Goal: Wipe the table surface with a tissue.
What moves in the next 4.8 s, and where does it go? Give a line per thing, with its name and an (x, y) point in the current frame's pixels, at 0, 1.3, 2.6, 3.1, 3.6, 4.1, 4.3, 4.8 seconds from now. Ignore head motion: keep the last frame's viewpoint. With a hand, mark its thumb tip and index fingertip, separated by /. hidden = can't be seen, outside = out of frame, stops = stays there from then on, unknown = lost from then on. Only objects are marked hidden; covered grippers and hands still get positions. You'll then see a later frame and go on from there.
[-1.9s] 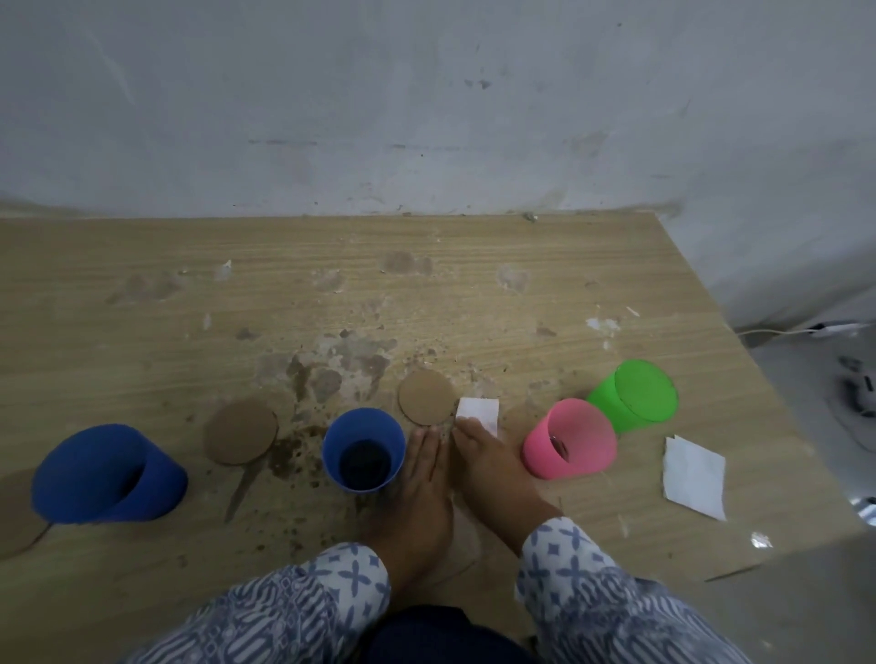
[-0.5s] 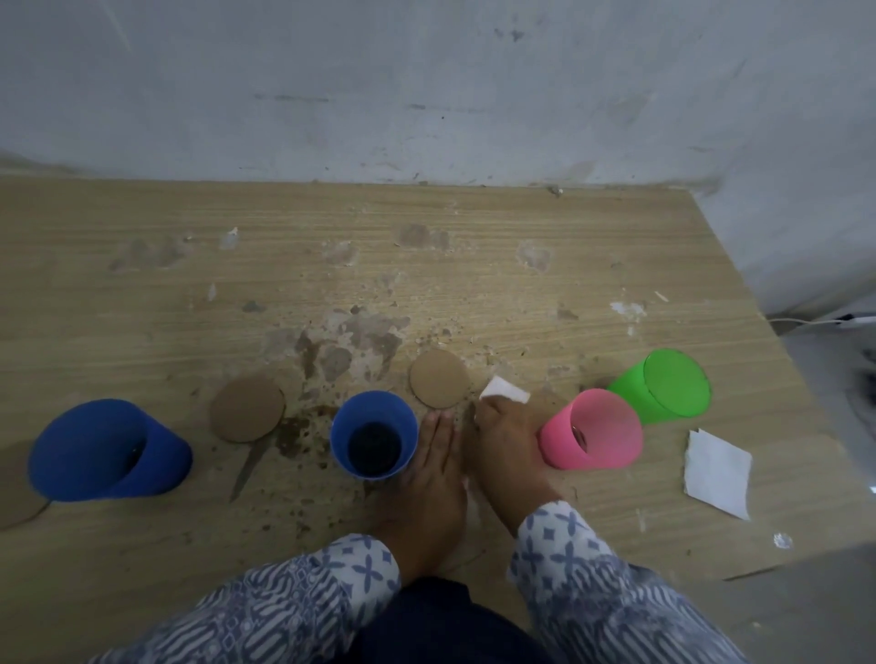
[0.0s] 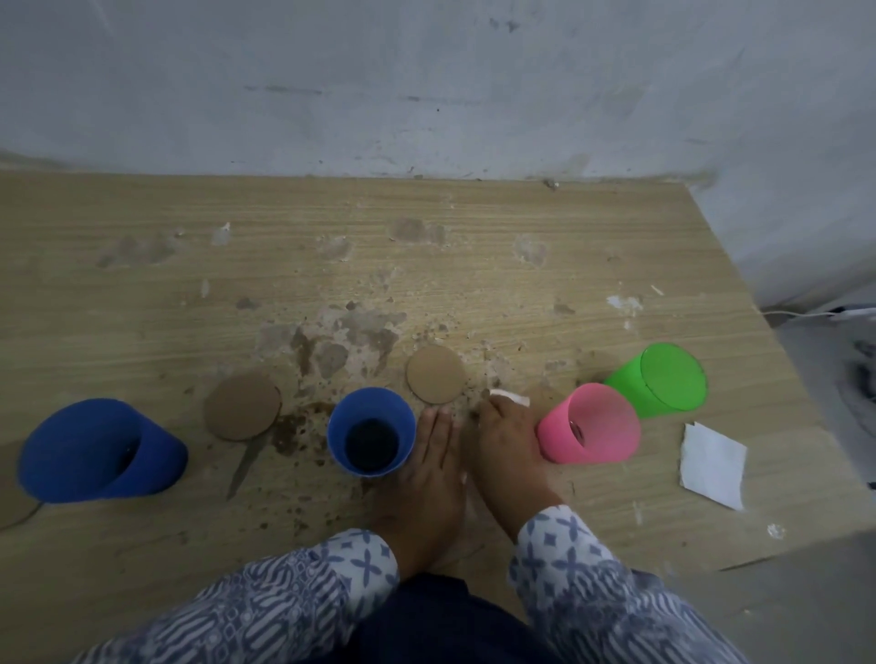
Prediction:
white tissue: (509, 398) (508, 383) (502, 376) (493, 382) (491, 398) (493, 403) (508, 380) (489, 384)
left hand: (454, 456)/(447, 408) (452, 469)/(445, 424) (454, 468)/(445, 424) (454, 458)/(450, 405) (453, 463)/(450, 415) (454, 471)/(449, 426) (455, 462)/(447, 425) (452, 457)/(449, 411)
right hand: (478, 433)/(475, 417) (475, 416)/(474, 394) (474, 407)/(473, 386) (469, 416)/(468, 390) (468, 435)/(467, 412) (469, 443)/(470, 424) (478, 409)/(480, 385) (465, 417)/(465, 392)

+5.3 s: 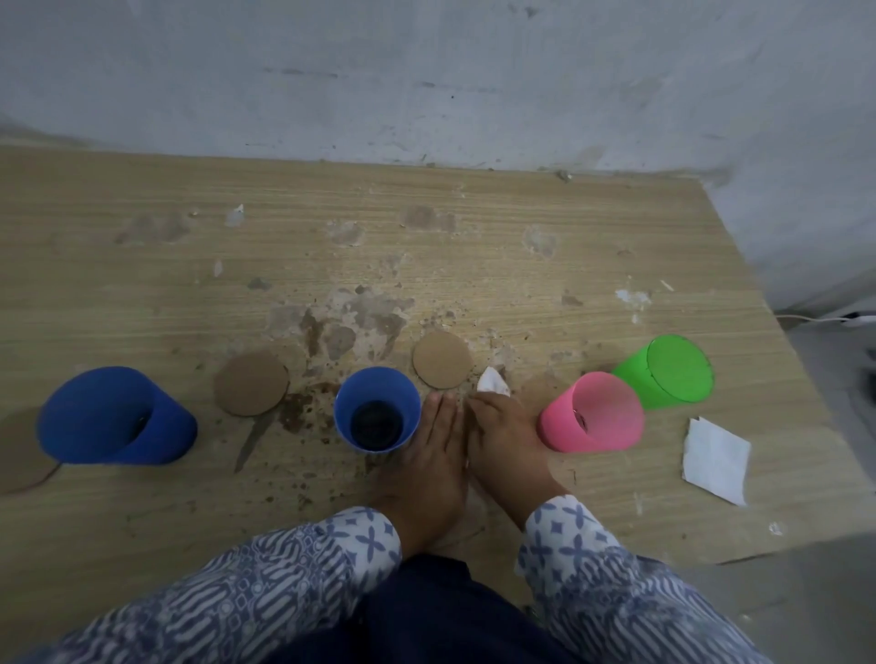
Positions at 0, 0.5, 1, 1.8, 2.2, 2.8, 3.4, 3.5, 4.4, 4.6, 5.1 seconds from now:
white tissue: (493, 383) (504, 391) (515, 383) (506, 386) (500, 390) (516, 371) (500, 379) (498, 392) (506, 412) (479, 431) (490, 418)
left hand: (457, 443)/(453, 408) (458, 453)/(453, 413) (455, 453)/(451, 415) (457, 447)/(450, 413) (457, 446)/(450, 414) (454, 453)/(450, 415) (457, 453)/(450, 412) (458, 454)/(451, 414) (457, 440)/(458, 391) (454, 438)/(459, 390) (478, 427)/(497, 403)
right hand: (472, 415)/(469, 395) (480, 437)/(483, 413) (488, 416)/(486, 393) (484, 420)/(479, 400) (478, 436)/(475, 413) (487, 404)/(486, 385) (476, 411)/(470, 390) (472, 437)/(467, 413) (473, 458)/(475, 446) (481, 429)/(464, 423) (493, 416)/(490, 411)

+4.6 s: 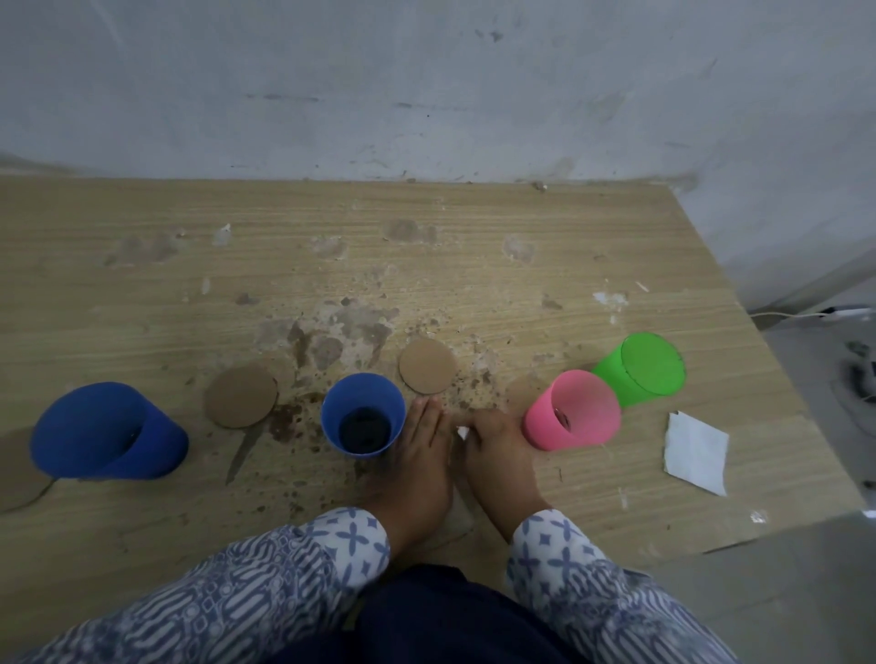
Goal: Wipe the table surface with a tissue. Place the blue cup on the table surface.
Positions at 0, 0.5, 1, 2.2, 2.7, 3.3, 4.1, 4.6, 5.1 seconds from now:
white tissue: (464, 433) (473, 418) (518, 412) outside outside (659, 652) hidden hidden hidden
left hand: (441, 442)/(445, 395) (462, 428)/(479, 404) (491, 407)/(509, 421) (706, 653)/outside outside (649, 650)/(648, 627) (729, 568)/(749, 553) (508, 464)/(526, 444) (456, 402)/(462, 373)
right hand: (467, 431)/(451, 427) (475, 417)/(472, 411) (531, 419)/(536, 395) outside outside outside/(657, 658) (756, 563)/(767, 549) (531, 478)/(526, 467) (492, 438)/(479, 414)

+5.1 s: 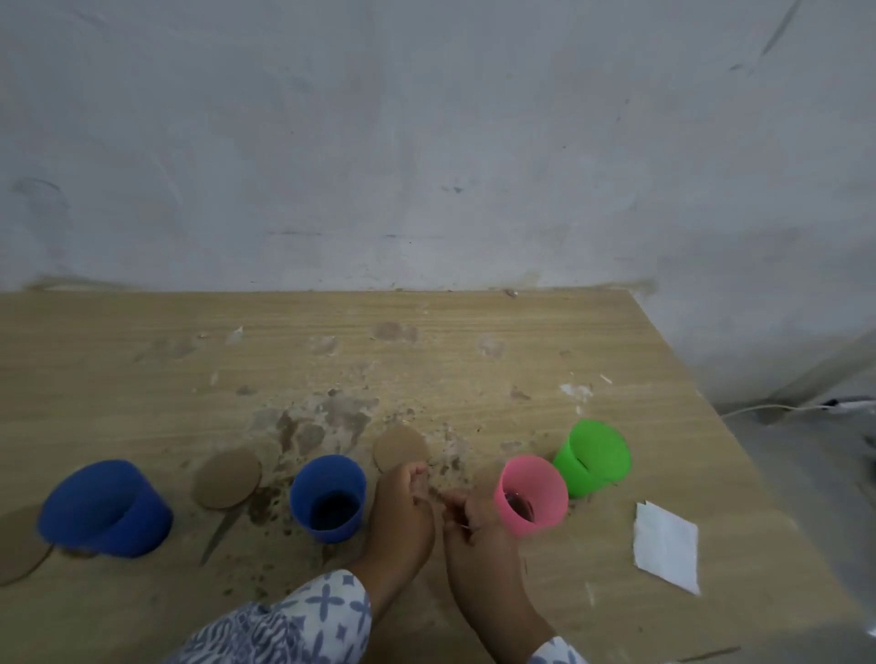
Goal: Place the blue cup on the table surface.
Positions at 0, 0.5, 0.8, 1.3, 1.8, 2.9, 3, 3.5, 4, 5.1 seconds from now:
pink plastic cup: (530, 496) (530, 496) (530, 496) (530, 496) (530, 496) (461, 457) (456, 457) stops
round cardboard coaster: (400, 449) (393, 447) (396, 460) (430, 476) (455, 482) hidden hidden hidden hidden hidden
left hand: (419, 485)/(426, 458) (424, 454)/(388, 412) (433, 460)/(397, 413) (460, 472)/(435, 425) (498, 501)/(452, 435) (493, 485)/(458, 427) (487, 485)/(452, 427) (484, 490)/(446, 424) (474, 481)/(404, 406) (318, 523)/(318, 443)
right hand: (448, 520)/(436, 496) (465, 541)/(438, 512) (462, 536)/(442, 506) (469, 535)/(455, 491) (513, 511)/(501, 470) (471, 484)/(490, 422) (468, 481)/(486, 421) (462, 482)/(479, 420) (462, 472)/(460, 402) (307, 523)/(335, 458)

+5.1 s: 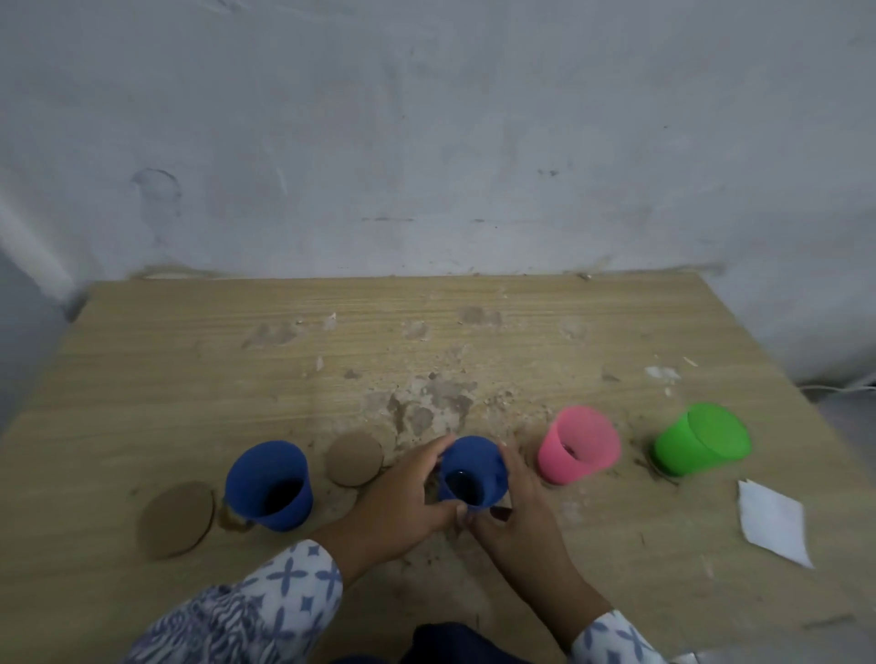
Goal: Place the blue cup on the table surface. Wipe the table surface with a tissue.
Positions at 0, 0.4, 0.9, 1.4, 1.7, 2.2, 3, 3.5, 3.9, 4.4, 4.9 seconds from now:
blue plastic cup: (472, 472) (499, 479) (524, 491) stops
white tissue: (773, 522) (773, 522) (773, 522) (773, 522) (773, 522) (773, 522) (773, 522) (773, 515) (814, 517) (782, 443) (580, 435)
left hand: (474, 499)/(455, 425) (495, 507)/(481, 432) (524, 516)/(513, 445) (520, 510)/(501, 434) (579, 541)/(588, 485) (721, 620)/(747, 582) (752, 489)/(740, 480) (761, 496)/(764, 496) (804, 506)/(819, 506) (809, 428)/(786, 404) (548, 421)/(557, 412)
right hand: (462, 500)/(492, 439) (486, 506)/(517, 448) (514, 520)/(551, 461) (521, 531)/(566, 469) (568, 548)/(600, 493) (719, 600)/(718, 567) (785, 540)/(767, 516) (789, 533)/(771, 507) (825, 521)/(829, 477) (799, 436)/(802, 447) (598, 423)/(593, 425)

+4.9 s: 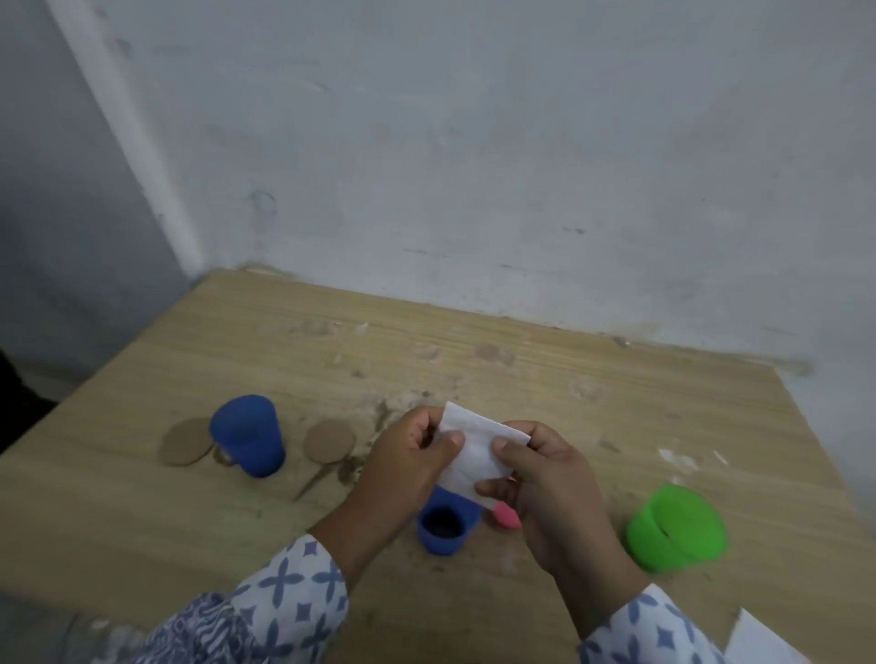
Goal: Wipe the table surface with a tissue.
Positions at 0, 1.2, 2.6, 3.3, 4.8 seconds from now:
white tissue: (479, 452) (391, 469) (386, 471) (411, 471) (350, 500)
left hand: (455, 430)/(463, 424) (333, 483)/(344, 439) (328, 508)/(336, 463) stops
right hand: (495, 443)/(486, 441) (360, 479)/(381, 462) (351, 501)/(364, 482) (382, 498)/(391, 473) (339, 514)/(340, 501)

